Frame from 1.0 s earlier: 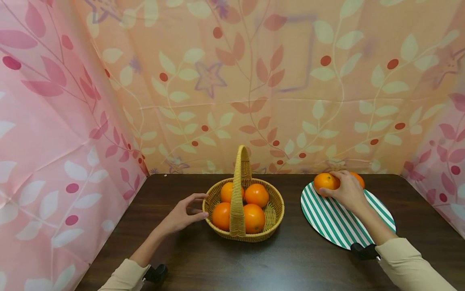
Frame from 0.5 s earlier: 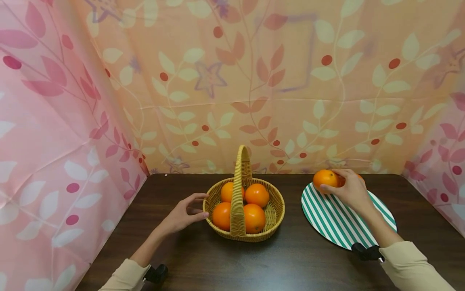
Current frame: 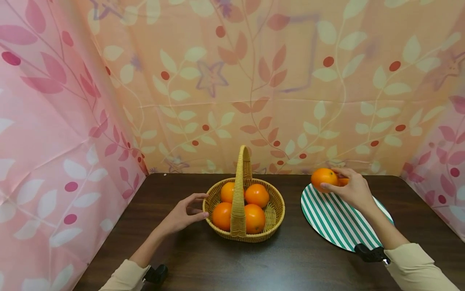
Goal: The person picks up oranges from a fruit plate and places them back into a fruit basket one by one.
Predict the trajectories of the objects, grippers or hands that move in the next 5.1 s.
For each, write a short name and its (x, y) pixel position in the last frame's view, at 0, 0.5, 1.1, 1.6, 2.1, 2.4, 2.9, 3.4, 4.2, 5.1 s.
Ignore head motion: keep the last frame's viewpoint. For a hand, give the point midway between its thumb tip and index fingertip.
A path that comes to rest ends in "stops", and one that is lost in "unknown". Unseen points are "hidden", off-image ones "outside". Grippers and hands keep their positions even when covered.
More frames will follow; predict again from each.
large orange: (324, 180) (316, 178) (294, 178) (280, 186) (273, 197) (272, 200) stops
right hand: (328, 178) (318, 175) (298, 176) (285, 184) (277, 194) (277, 199) (281, 198) (312, 193) (361, 188) (360, 180)

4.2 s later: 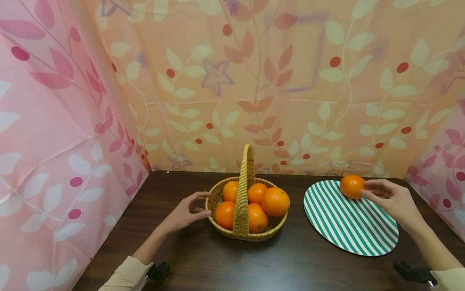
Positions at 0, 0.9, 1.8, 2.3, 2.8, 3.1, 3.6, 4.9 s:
small glossy orange: (353, 187) (354, 187) (348, 181) (325, 172) (300, 169) (290, 170) (271, 171) (257, 179)
right hand: (365, 190) (364, 182) (351, 179) (328, 171) (303, 168) (293, 169) (274, 170) (261, 174)

